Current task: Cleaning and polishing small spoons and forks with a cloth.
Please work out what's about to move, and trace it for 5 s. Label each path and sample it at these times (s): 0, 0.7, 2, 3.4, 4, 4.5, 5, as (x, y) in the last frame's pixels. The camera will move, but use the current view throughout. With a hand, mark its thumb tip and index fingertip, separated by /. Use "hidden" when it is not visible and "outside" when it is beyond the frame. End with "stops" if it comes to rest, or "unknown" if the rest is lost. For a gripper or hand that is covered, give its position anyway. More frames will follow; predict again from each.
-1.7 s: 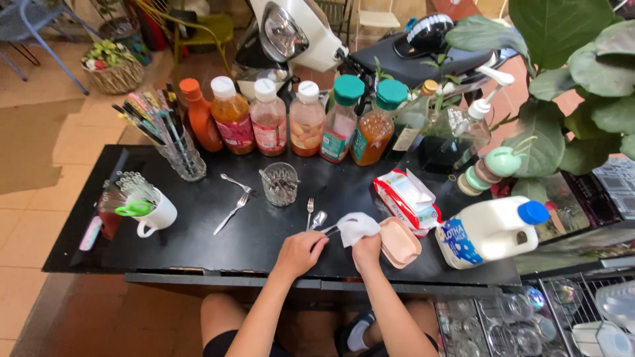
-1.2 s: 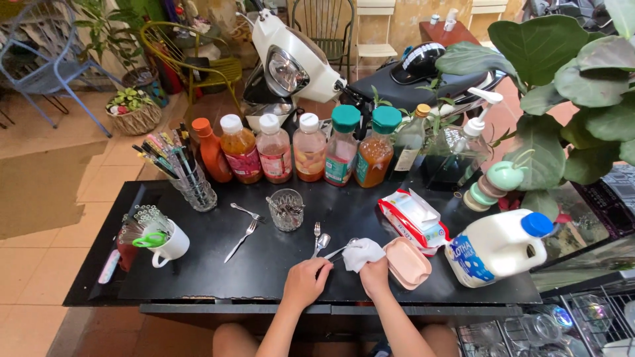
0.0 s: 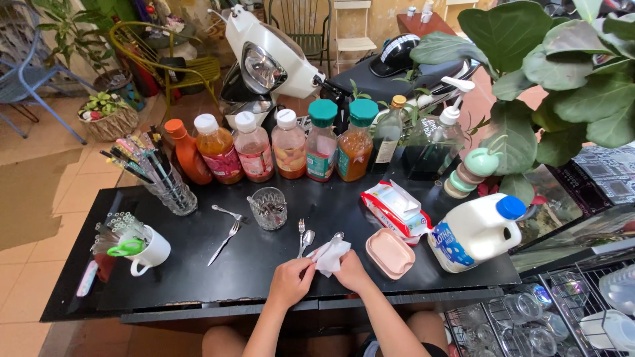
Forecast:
white cleaning wipe: (330, 256) (349, 247) (359, 239) (355, 237) (351, 243) (354, 244) (351, 239)
left hand: (314, 265)/(313, 264) (317, 264)/(315, 264) (315, 256)/(312, 257) (319, 256)/(317, 256) (315, 256)/(315, 257) (316, 255)/(316, 254) (308, 253)/(309, 253)
right hand: (322, 263)/(318, 255) (341, 249)/(339, 239) (349, 240)/(349, 231) (352, 238)/(350, 232) (342, 244)/(340, 234) stops

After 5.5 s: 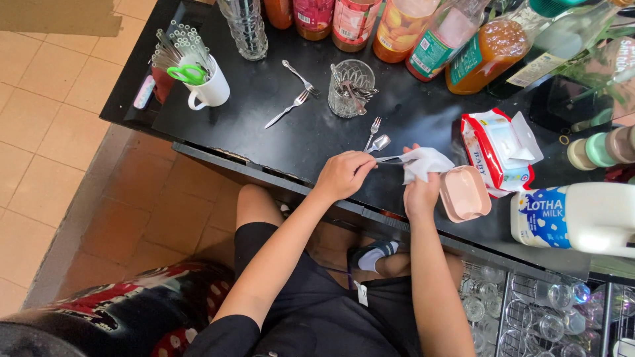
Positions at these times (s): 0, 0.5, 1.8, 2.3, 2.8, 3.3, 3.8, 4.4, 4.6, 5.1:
white cleaning wipe: (425, 163) (423, 168) (291, 273) (355, 258) (377, 237) (350, 235) (354, 244) (426, 223) (448, 220) (421, 172)
small square-tipped metal spoon: (393, 163) (394, 166) (264, 268) (339, 240) (335, 246) (303, 261) (317, 257) (392, 254) (388, 217) (392, 181)
left hand: (372, 162)/(372, 165) (376, 164)/(376, 167) (262, 251)/(252, 261) (340, 230)/(324, 235) (326, 238)/(320, 243) (290, 257)/(285, 265) (303, 248)/(296, 259) (370, 260)/(371, 267) (367, 236)/(372, 245) (385, 185)/(382, 189)
right hand: (418, 162)/(420, 148) (416, 164)/(414, 155) (292, 280)/(282, 276) (348, 275)/(339, 273) (376, 246)/(366, 246) (350, 250)/(339, 250) (342, 259)/(333, 248) (430, 223)/(415, 209) (454, 219)/(441, 201) (417, 169)/(411, 159)

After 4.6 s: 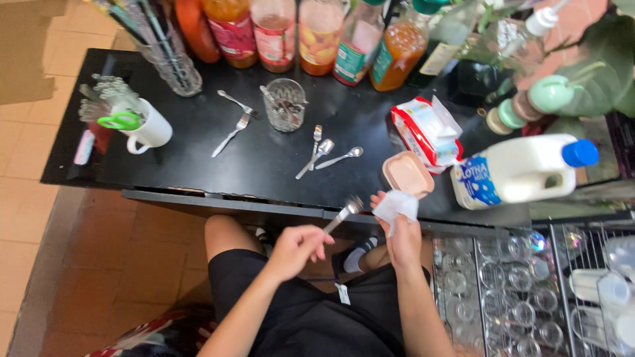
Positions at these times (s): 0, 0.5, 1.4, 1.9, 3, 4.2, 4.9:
white cleaning wipe: (396, 208) (364, 170) (364, 162) (363, 161) (365, 162) (366, 163) (372, 162)
small square-tipped metal spoon: (340, 217) (336, 183) (333, 177) (340, 178) (343, 175) stops
left hand: (324, 240)/(332, 247) (330, 189)/(330, 193) (321, 178)/(324, 165) (344, 214)/(357, 214) (334, 180)/(334, 177) (330, 177)/(330, 181) (330, 177)/(333, 182)
right hand: (400, 206)/(387, 193) (359, 169)/(353, 160) (365, 160)/(357, 155) (364, 157)/(356, 152) (363, 163)/(365, 155) (360, 164)/(359, 153) (364, 161)/(365, 155)

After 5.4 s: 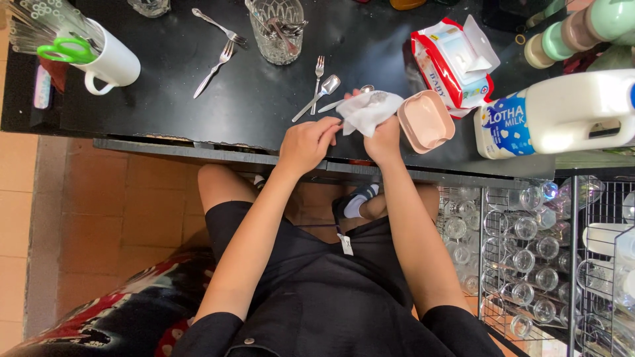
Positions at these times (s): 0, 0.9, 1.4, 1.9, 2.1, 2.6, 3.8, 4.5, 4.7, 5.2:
white cleaning wipe: (367, 110) (381, 106) (374, 109) (386, 108) (386, 116) (372, 113) (385, 105) (386, 107) (384, 110) (385, 112)
right hand: (355, 112)/(355, 95) (371, 110)/(371, 101) (361, 114)/(359, 104) (378, 106)/(383, 91) (381, 109)/(387, 99) (355, 118)/(359, 104) (376, 107)/(376, 97) (377, 107)/(381, 92) (373, 108)/(379, 98) (381, 111)/(382, 104)

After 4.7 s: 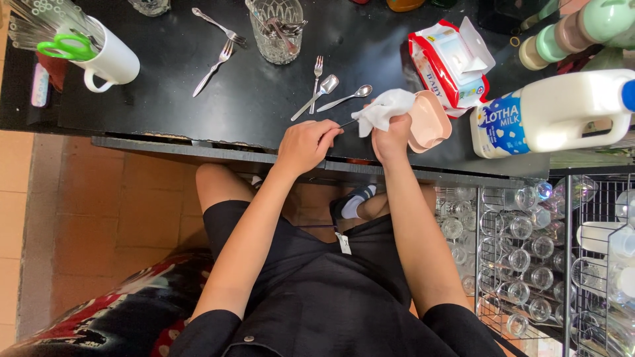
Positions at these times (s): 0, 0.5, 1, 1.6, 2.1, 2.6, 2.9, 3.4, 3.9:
white cleaning wipe: (383, 110) (383, 112) (380, 108) (381, 115) (380, 108) (370, 107) (389, 104) (382, 106) (384, 100)
right hand: (372, 109)/(377, 99) (379, 111)/(381, 104) (383, 115)/(381, 98) (370, 113)/(372, 107) (389, 108)/(382, 96) (376, 106)/(373, 97) (379, 105)/(384, 94) (374, 108)/(378, 99) (374, 108)/(379, 96)

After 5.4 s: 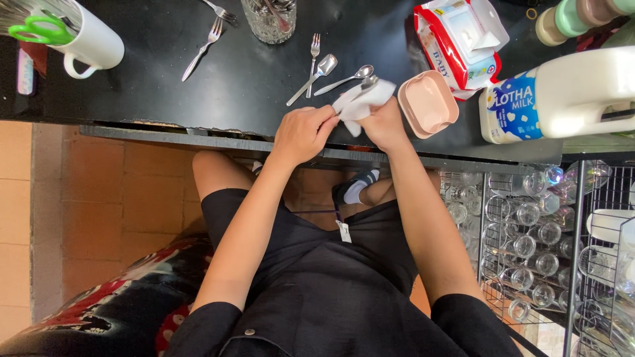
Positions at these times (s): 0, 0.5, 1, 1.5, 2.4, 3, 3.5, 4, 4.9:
white cleaning wipe: (361, 103) (393, 94) (390, 87) (393, 88) (389, 84) (389, 88) (359, 105) (394, 92) (389, 98)
right hand: (348, 112)/(347, 98) (380, 92)/(388, 77) (382, 92)/(386, 71) (370, 92)/(390, 59) (381, 93)/(384, 75) (370, 96)/(380, 80) (346, 115)/(346, 96) (386, 92)/(391, 73) (374, 98)/(382, 77)

